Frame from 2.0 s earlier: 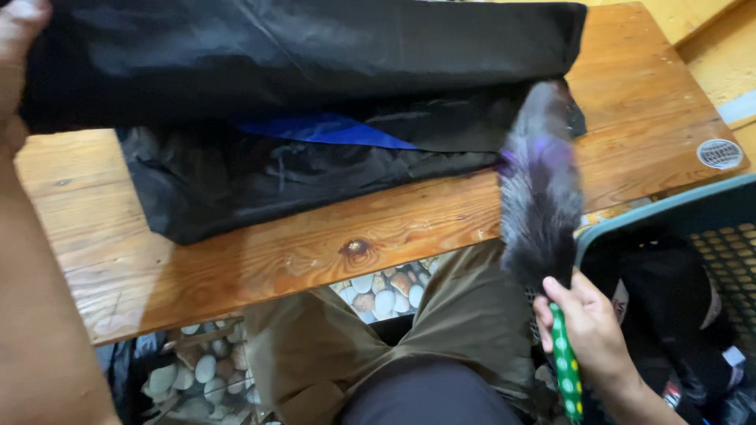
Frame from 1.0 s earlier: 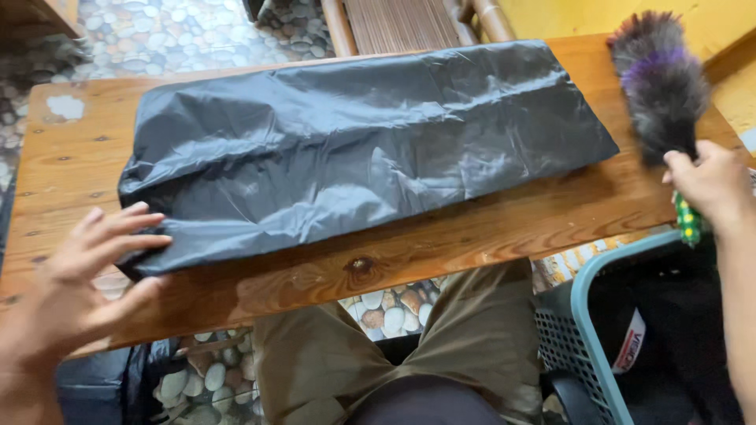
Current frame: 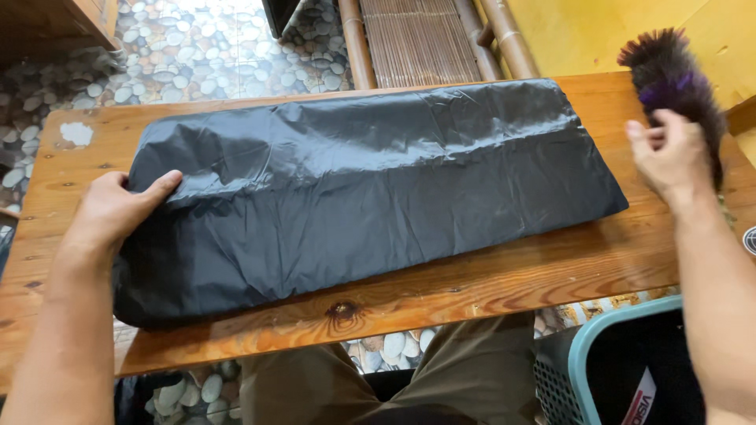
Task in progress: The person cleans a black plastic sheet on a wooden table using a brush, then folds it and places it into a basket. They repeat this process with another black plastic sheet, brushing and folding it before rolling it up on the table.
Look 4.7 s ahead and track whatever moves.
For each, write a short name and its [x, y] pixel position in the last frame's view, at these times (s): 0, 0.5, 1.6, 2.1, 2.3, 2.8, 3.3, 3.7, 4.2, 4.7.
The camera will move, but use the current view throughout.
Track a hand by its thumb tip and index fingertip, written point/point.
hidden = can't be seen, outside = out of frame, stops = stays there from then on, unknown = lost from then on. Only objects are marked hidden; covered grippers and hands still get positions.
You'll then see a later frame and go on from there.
black plastic sheet: [366, 191] [392, 183] [412, 194] [394, 137] [381, 73] [414, 193] [410, 193] [385, 197] [392, 196] [384, 204]
left hand: [181, 182]/[157, 203] [196, 172]/[162, 182] [192, 192]/[195, 188] [145, 133]/[141, 118] [107, 78]/[71, 60] [158, 275]/[197, 256] [290, 200]/[279, 152] [338, 195]/[316, 154] [227, 188]/[203, 157] [225, 191]/[205, 157]
right hand: [635, 134]/[660, 121] [565, 136]/[568, 142] [589, 145]/[580, 145] [609, 106]/[611, 86] [633, 62]/[675, 98] [611, 184]/[599, 168] [481, 160]/[474, 124] [458, 172]/[464, 140] [519, 160]/[529, 134] [359, 199]/[356, 158]

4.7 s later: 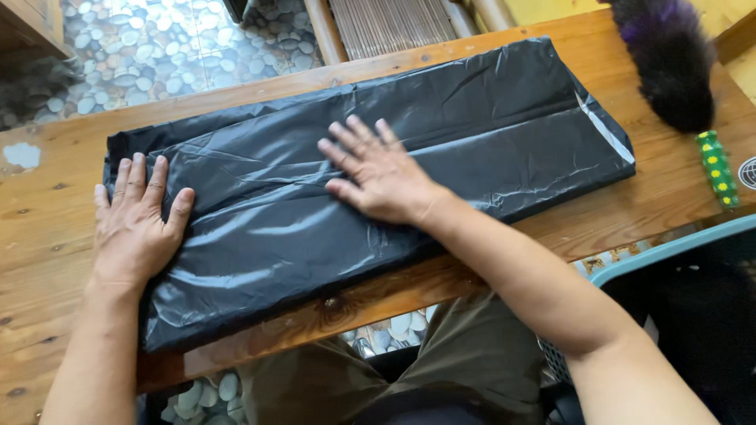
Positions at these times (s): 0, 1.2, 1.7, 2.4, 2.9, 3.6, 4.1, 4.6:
black plastic sheet: [366, 189] [376, 172] [381, 166] [397, 162] [368, 182] stops
feather duster with green dotted handle: [673, 73] hidden hidden hidden hidden [499, 180] [239, 294] [200, 324]
left hand: [190, 201]/[164, 166] [171, 201]/[141, 159] [225, 245]/[224, 206] [232, 209]/[207, 168] [124, 217]/[100, 197] [135, 226]/[111, 205] [86, 216]/[99, 199] [155, 238]/[107, 191]
right hand: [334, 190]/[326, 146] [418, 273]/[371, 234] [395, 276]/[368, 230] [487, 155]/[485, 127] unknown

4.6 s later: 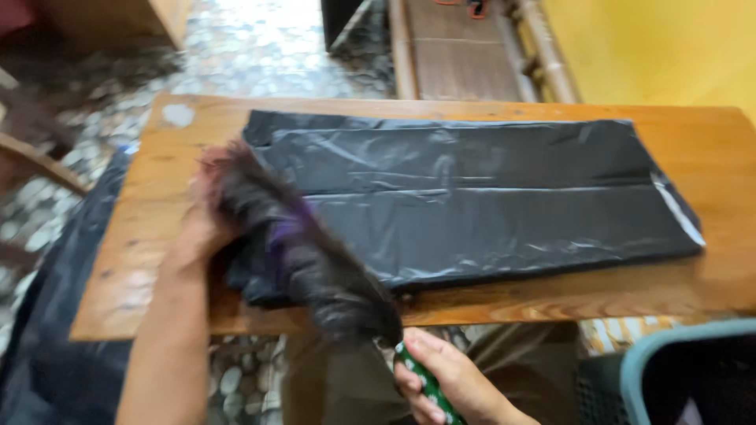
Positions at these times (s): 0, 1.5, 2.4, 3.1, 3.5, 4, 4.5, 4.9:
black plastic sheet: [455, 198] [455, 198] [455, 198] [455, 198] [450, 203] [449, 197] [451, 186] [449, 179]
feather duster with green dotted handle: [325, 274] [536, 229] [718, 142] outside outside stops
left hand: [263, 207]/[240, 159] [261, 203]/[237, 171] [264, 204]/[239, 169] [265, 203]/[245, 166] [231, 229]/[264, 211] [208, 258]/[248, 225] [231, 285]/[246, 221] [264, 235]/[277, 213]
right hand: [411, 344]/[418, 363] [561, 320]/[546, 344] [720, 202]/[749, 198] outside [655, 255]/[642, 204] [562, 271]/[521, 236] [583, 237]/[534, 217] [573, 214]/[557, 207]

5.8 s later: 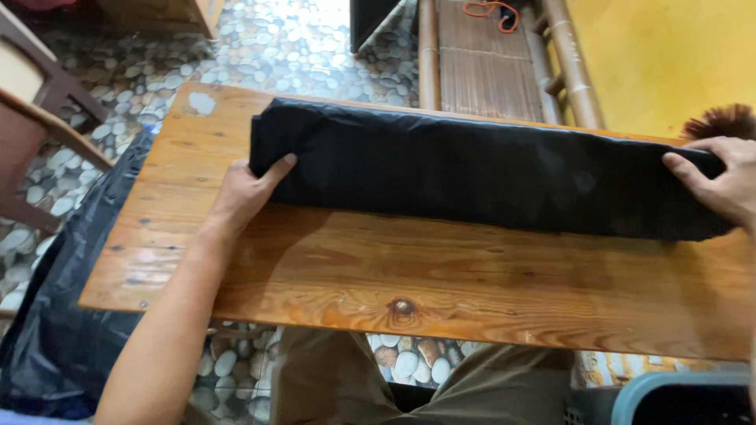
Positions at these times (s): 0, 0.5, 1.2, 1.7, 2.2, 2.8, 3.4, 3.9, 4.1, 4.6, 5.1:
black plastic sheet: [484, 175] [469, 176] [463, 179] [459, 178] [465, 178] [472, 177] [480, 174] [469, 176] [456, 176] [457, 177] [462, 176]
left hand: [293, 165]/[285, 184] [296, 152]/[275, 162] [422, 172]/[415, 141] [391, 166]/[373, 135] [350, 160]/[330, 130] [348, 159]/[329, 130] [351, 158]/[330, 132] [353, 159]/[334, 132] [350, 159]/[330, 133] [346, 160]/[325, 130] [436, 167]/[414, 131]
right hand: [665, 163]/[681, 157] [620, 167]/[640, 150] [452, 178]/[460, 152] [594, 178]/[615, 163] [599, 178]/[621, 163] [608, 178]/[619, 164] [366, 179]/[376, 147] [466, 181]/[484, 153] [540, 183]/[560, 162] [609, 183]/[639, 167] [609, 184]/[639, 167]

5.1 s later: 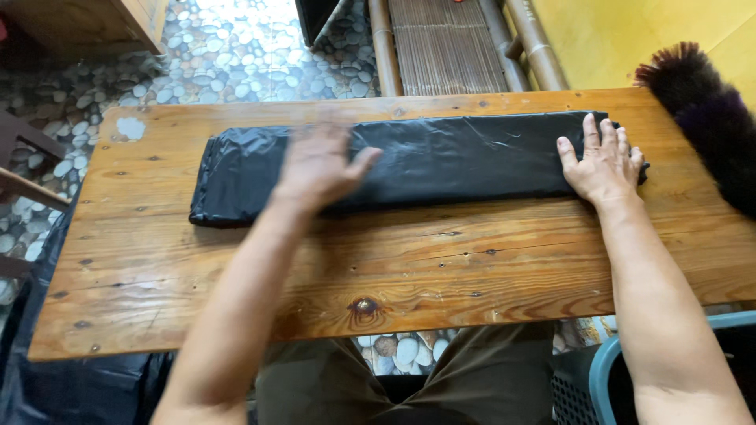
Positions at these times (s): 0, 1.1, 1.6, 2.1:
black plastic sheet: [416, 162] [438, 160] stops
feather duster with green dotted handle: [721, 142] [721, 142] [681, 153] [646, 163]
left hand: [379, 159]/[354, 124] [250, 164]/[235, 140] [243, 166]/[232, 143] [236, 165]/[232, 144]

